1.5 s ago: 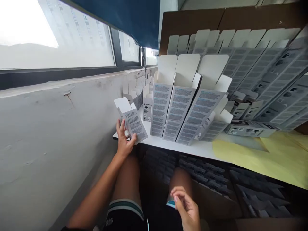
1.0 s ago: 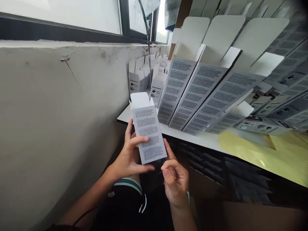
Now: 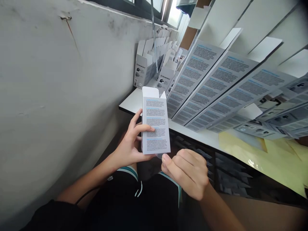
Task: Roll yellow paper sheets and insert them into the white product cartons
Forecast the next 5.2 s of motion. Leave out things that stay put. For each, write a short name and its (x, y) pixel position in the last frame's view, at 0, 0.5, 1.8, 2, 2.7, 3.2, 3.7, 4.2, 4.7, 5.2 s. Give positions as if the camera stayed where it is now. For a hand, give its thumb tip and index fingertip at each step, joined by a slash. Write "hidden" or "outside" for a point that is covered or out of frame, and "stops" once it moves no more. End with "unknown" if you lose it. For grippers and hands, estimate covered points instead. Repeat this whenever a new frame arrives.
small white product carton: (155, 124) (156, 125) (166, 148) (181, 162) (283, 131) (251, 116) (236, 114) (239, 113) (235, 117) (235, 117)
left hand: (155, 157)/(153, 131) (156, 155)/(154, 131) (159, 159)/(159, 136) (163, 174)/(176, 161) (164, 135)/(159, 116) (177, 112)/(170, 93) (175, 110)/(172, 98) (174, 112)/(170, 98) (159, 98)/(158, 87) (153, 61)/(151, 55)
right hand: (163, 160)/(161, 159) (162, 159)/(158, 157) (175, 182)/(192, 143) (191, 190)/(185, 151) (268, 146)/(275, 133) (248, 130)/(250, 117) (229, 127)/(232, 115) (219, 124)/(228, 114) (222, 151)/(226, 140) (242, 164)/(235, 157)

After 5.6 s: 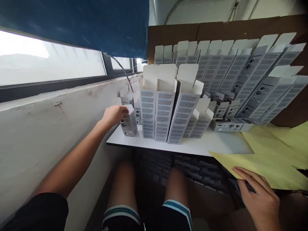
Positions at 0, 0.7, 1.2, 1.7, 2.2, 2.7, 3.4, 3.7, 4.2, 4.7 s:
yellow paper sheet: (248, 168) (194, 180) (161, 196) (141, 220) (145, 216) (149, 227) (183, 186) (248, 157) (232, 153) (220, 149)
left hand: (125, 114)/(127, 114) (148, 169)/(154, 169) (147, 204)/(151, 200) (141, 198)/(143, 192) (151, 204)/(150, 200) (150, 209)/(151, 213) (143, 188)/(144, 197) (148, 192)/(147, 203) (149, 188)/(148, 198) (148, 187)/(148, 196)
right hand: (240, 176)/(233, 169) (191, 205)/(178, 202) outside/(153, 225) (150, 213)/(156, 220) (153, 207)/(158, 219) (154, 213)/(162, 224) (200, 189)/(199, 191) (278, 159)/(278, 156) (230, 153)/(244, 148) (209, 152)/(216, 144)

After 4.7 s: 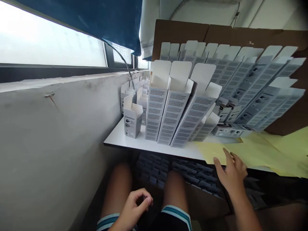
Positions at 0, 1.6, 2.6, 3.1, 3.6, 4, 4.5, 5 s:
small white product carton: (133, 119) (126, 128) (136, 165) (136, 164) (135, 164) (138, 166) (140, 168) (186, 189)
left hand: (152, 196)/(151, 205) (128, 142)/(116, 127) (143, 202)/(134, 172) (142, 199)/(135, 170) (141, 198)/(134, 170) (142, 199)/(137, 171) (142, 203)/(139, 177) (148, 208)/(157, 187)
right hand: (215, 158)/(221, 150) (179, 196)/(177, 202) (149, 198)/(145, 204) (145, 194)/(141, 200) (144, 205)/(140, 202) (146, 195)/(139, 195) (141, 196)/(141, 182) (193, 219)/(182, 181)

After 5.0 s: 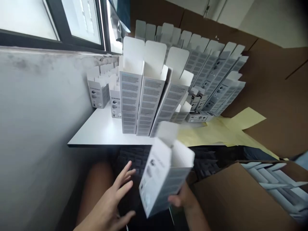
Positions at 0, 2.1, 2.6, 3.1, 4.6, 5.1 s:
small white product carton: (164, 175) (176, 125) stops
small white product carton: (98, 92) (100, 116) (104, 119) (103, 117) stops
yellow paper sheet: (200, 136) (200, 136) (197, 138) hidden (133, 206) outside
left hand: (128, 202)/(135, 181) (95, 101)/(92, 100) (105, 112)/(106, 104) (144, 167)/(142, 169) (127, 210)/(132, 200) (128, 210)/(128, 204)
right hand: (169, 200)/(160, 168) (195, 162)/(195, 155) (194, 149)/(189, 143) unknown

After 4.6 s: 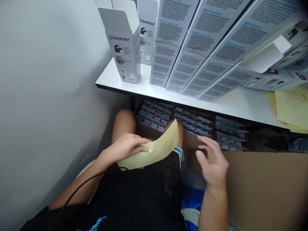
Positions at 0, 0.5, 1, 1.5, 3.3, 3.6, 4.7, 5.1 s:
small white product carton: (124, 50) (124, 50) (124, 50) (124, 50) (124, 50) (124, 50) (125, 51) (120, 60)
yellow paper sheet: (154, 150) (149, 168) (154, 163) (154, 166) (247, 110) stops
left hand: (149, 151)/(152, 145) (150, 152)/(150, 148) (155, 156)/(155, 155) (155, 159)/(157, 158) (150, 142)/(147, 146) (151, 142)/(148, 146) (139, 80)/(108, 52) (132, 82)/(103, 55)
right hand: (195, 150)/(198, 140) (156, 158)/(168, 162) (157, 156)/(166, 166) (157, 158)/(167, 167) (265, 100)/(264, 102) (268, 98)/(268, 100) (176, 142)/(172, 143) (170, 144)/(167, 147)

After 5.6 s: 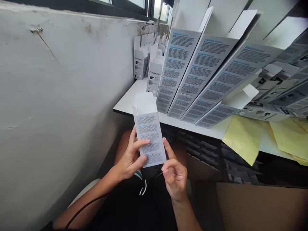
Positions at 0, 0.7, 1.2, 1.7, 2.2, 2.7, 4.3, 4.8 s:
small white product carton: (150, 137) (142, 135) (141, 133) (143, 133) (146, 137) (178, 161) (238, 115) (234, 115)
left hand: (148, 163)/(150, 141) (149, 164)/(145, 143) (148, 161)/(144, 141) (148, 160)/(145, 140) (148, 164)/(147, 147) (159, 171)/(161, 148) (141, 74)/(139, 67) unknown
right hand: (165, 167)/(162, 172) (155, 166)/(147, 168) (151, 165)/(146, 167) (153, 172)/(150, 174) (149, 162)/(149, 157) (173, 193)/(172, 154) (218, 125)/(225, 117) (219, 125)/(227, 115)

